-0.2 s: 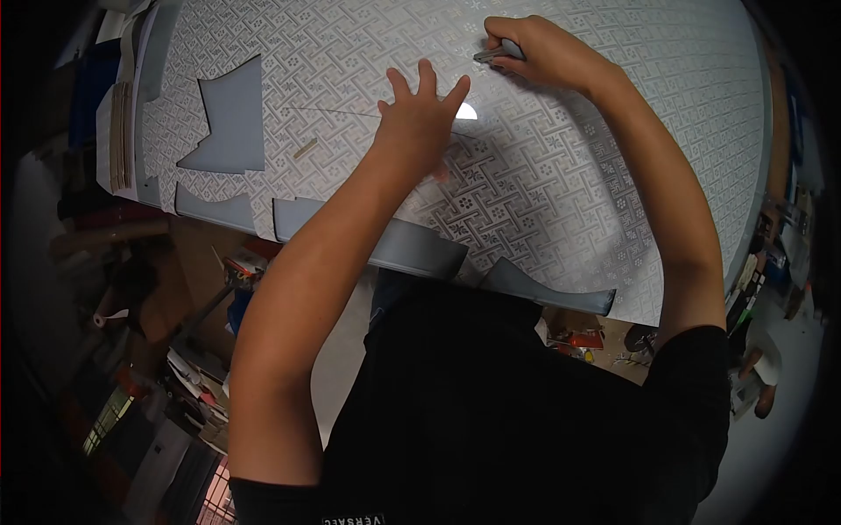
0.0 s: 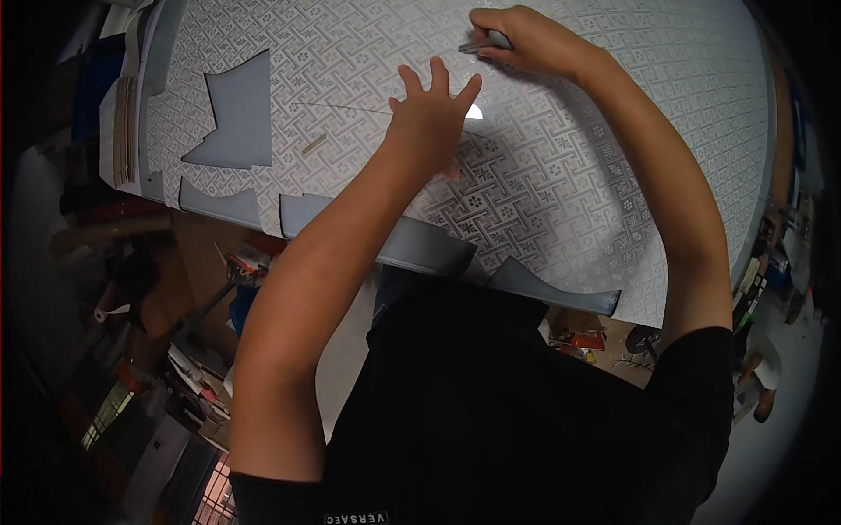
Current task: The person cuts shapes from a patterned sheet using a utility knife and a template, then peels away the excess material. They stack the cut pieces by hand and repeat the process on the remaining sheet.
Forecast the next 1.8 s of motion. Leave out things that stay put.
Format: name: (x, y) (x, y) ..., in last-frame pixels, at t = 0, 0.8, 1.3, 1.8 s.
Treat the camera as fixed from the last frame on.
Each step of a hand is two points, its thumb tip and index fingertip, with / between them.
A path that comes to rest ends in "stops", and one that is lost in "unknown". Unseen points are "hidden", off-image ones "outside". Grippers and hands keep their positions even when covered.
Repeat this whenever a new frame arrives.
gray utility knife: (488, 42) (385, 21) (337, 26) (327, 26)
left hand: (444, 166)/(475, 79) (405, 106)/(346, 57) stops
right hand: (492, 60)/(494, 43) (384, 34)/(383, 19) (332, 36)/(335, 24) (325, 36)/(323, 23)

